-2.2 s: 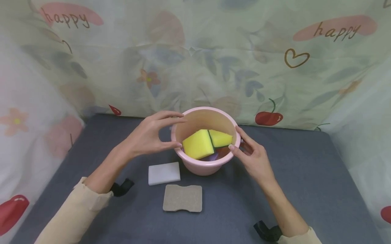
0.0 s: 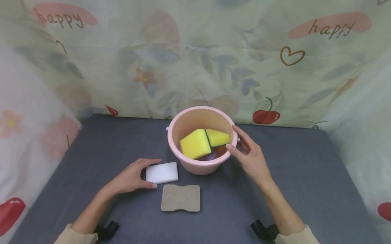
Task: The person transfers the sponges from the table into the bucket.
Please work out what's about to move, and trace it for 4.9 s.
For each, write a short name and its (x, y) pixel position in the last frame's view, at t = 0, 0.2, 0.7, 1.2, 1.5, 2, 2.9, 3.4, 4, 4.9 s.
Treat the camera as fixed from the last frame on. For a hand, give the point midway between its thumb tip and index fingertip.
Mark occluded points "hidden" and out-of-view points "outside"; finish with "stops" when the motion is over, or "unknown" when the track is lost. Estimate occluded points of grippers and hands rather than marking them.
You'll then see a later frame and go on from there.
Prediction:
white rectangular sponge: (162, 173) (162, 173) (163, 172) (156, 164) (151, 155) (145, 143) (163, 129) (182, 122) (200, 120) (203, 126)
left hand: (161, 171) (163, 172) (165, 171) (158, 163) (152, 157) (147, 145) (163, 131) (181, 124) (199, 120) (201, 120)

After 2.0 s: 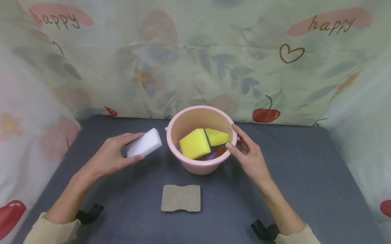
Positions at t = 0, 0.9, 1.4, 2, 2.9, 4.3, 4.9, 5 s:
white rectangular sponge: (144, 144) (162, 129) (181, 122) (199, 120) (202, 126) stops
left hand: (146, 146) (162, 132) (180, 124) (198, 120) (200, 120) (172, 147) (170, 171) (170, 176)

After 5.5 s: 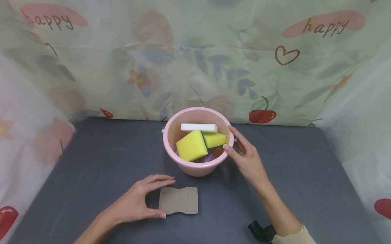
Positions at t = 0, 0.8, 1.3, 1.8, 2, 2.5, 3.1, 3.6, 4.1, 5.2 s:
gray-topped contoured yellow sponge: (178, 201) (178, 200) (179, 201) (178, 199) (177, 196) (180, 187) (187, 158) (192, 139) (193, 131) (193, 148)
left hand: (172, 195) (179, 200) (181, 197) (179, 194) (179, 192) (181, 183) (184, 158) (189, 141) (190, 136) (182, 137)

